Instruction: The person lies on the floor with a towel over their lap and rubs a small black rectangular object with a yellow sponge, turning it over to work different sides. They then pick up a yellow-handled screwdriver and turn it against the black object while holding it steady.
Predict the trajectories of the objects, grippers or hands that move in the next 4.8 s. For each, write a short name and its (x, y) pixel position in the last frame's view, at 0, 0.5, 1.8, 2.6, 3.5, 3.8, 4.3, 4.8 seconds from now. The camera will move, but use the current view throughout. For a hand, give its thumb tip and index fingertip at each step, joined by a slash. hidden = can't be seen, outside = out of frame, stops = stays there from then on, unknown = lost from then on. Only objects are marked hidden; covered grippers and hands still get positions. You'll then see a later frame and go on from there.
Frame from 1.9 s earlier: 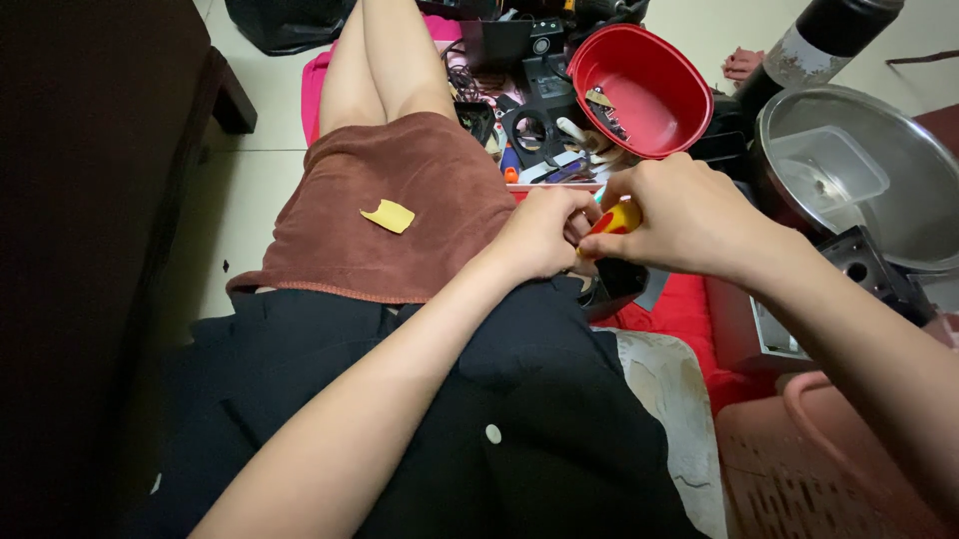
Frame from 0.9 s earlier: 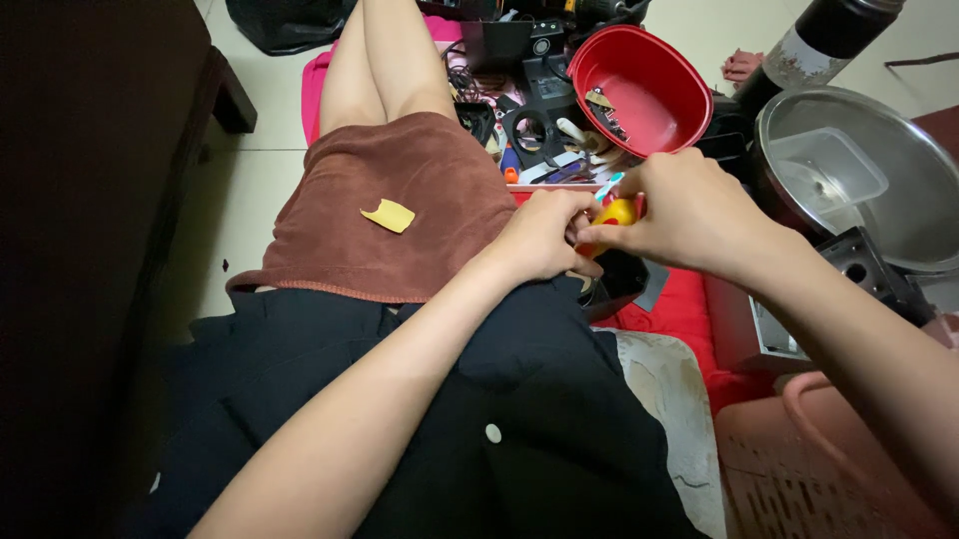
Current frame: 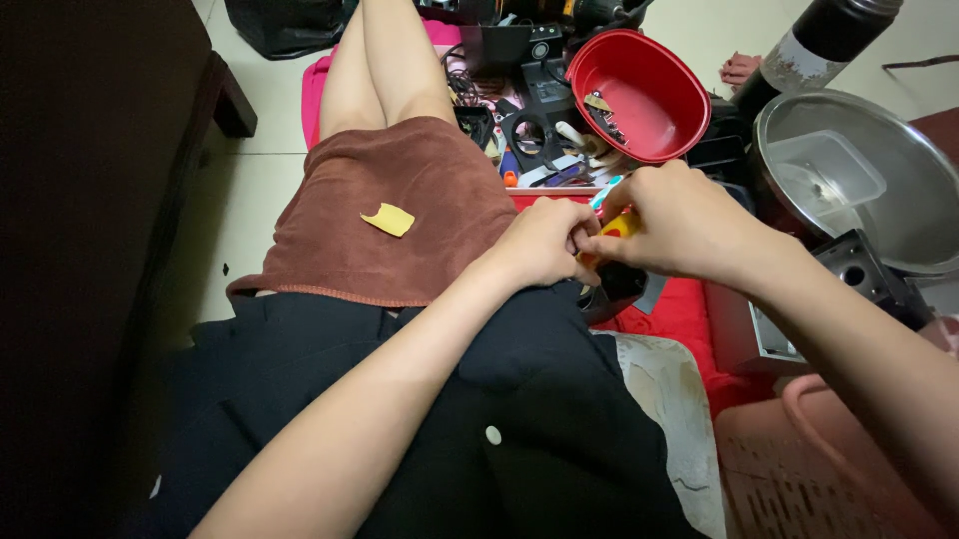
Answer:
yellow and red screwdriver: (608, 234) (599, 244) (596, 243) (610, 253) (637, 234) (652, 229) (616, 236) (640, 227)
black plastic speaker housing: (614, 286) (615, 286) (615, 287) (624, 294) (589, 271) stops
left hand: (590, 287)/(593, 243) (588, 281)/(587, 246) (579, 280)/(584, 249) (585, 302)/(589, 248) (542, 248)/(540, 239) (539, 249)/(538, 244) stops
right hand: (600, 249)/(608, 231) (613, 255)/(596, 236) (599, 250)/(596, 228) (608, 274)/(608, 251) (602, 236)/(592, 263) (618, 227)/(606, 252) (587, 243)/(584, 263) (608, 229)/(599, 251)

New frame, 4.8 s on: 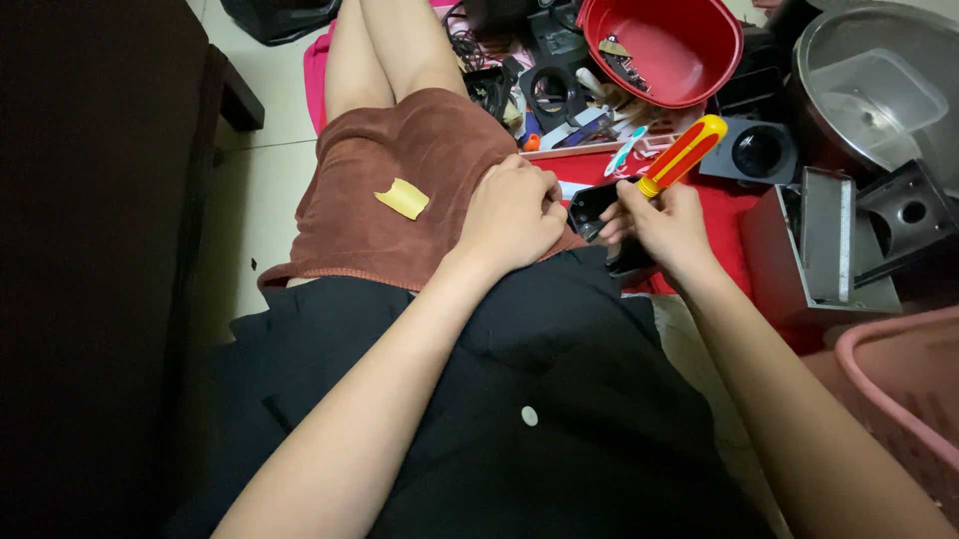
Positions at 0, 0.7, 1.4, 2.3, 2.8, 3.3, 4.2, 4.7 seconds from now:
yellow and red screwdriver: (661, 175) (716, 158) (759, 130) (405, 170) (402, 192) (393, 203) (413, 217) (417, 217)
left hand: (555, 208)/(551, 206) (556, 211)/(555, 206) (583, 223)/(582, 186) (363, 124)/(391, 149) (351, 118)/(388, 132) (350, 118)/(389, 126) (430, 137)/(442, 140) (450, 153)/(450, 147)
right hand: (626, 181)/(618, 205) (675, 153)/(664, 175) (710, 126)/(696, 135) (383, 159)/(397, 208) (413, 159)/(401, 225) (430, 164)/(410, 209) (464, 131)/(429, 163) (475, 131)/(437, 169)

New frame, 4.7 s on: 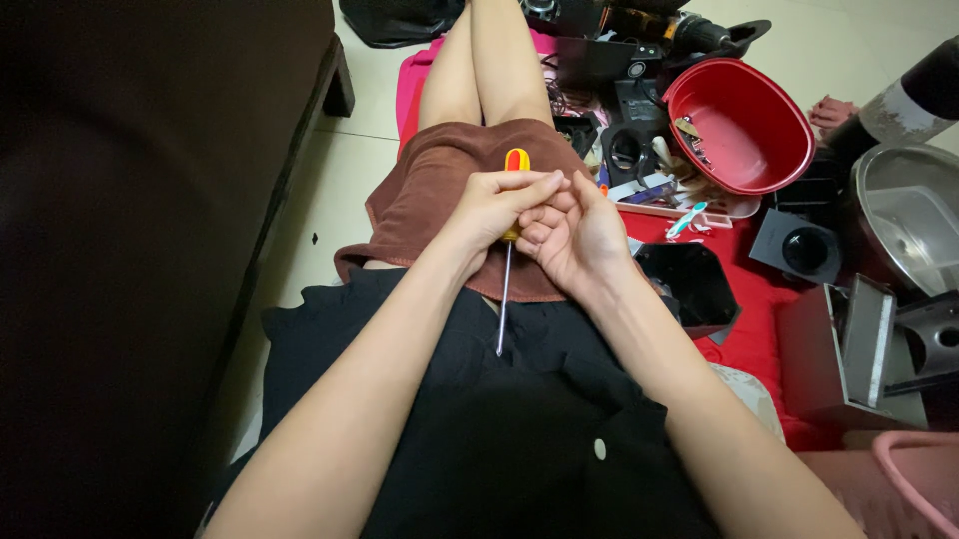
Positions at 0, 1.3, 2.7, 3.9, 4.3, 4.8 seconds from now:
yellow and red screwdriver: (511, 232) (511, 234) (510, 232) (513, 207) (528, 212) (581, 231)
left hand: (563, 182)/(559, 177) (563, 191)/(562, 182) (561, 177)/(562, 174) (538, 125)/(553, 152) (505, 92)/(568, 167) (552, 119)/(581, 174)
right hand: (582, 167)/(538, 193) (582, 170)/(536, 197) (579, 163)/(533, 189) (721, 159)/(726, 159) (554, 148)/(557, 148) (593, 170)/(613, 199)

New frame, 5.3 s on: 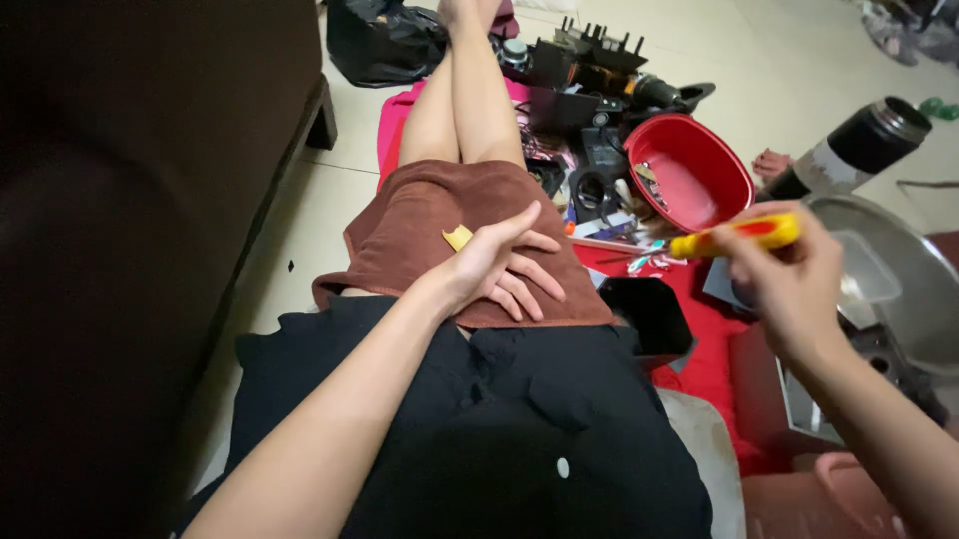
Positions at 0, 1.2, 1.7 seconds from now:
yellow and red screwdriver: (695, 246) (710, 255) (718, 269)
left hand: (527, 203)/(558, 253) (609, 285)/(604, 283) (604, 291)/(600, 288)
right hand: (728, 239)/(745, 216) (719, 270)/(726, 238) (725, 243)/(755, 250)

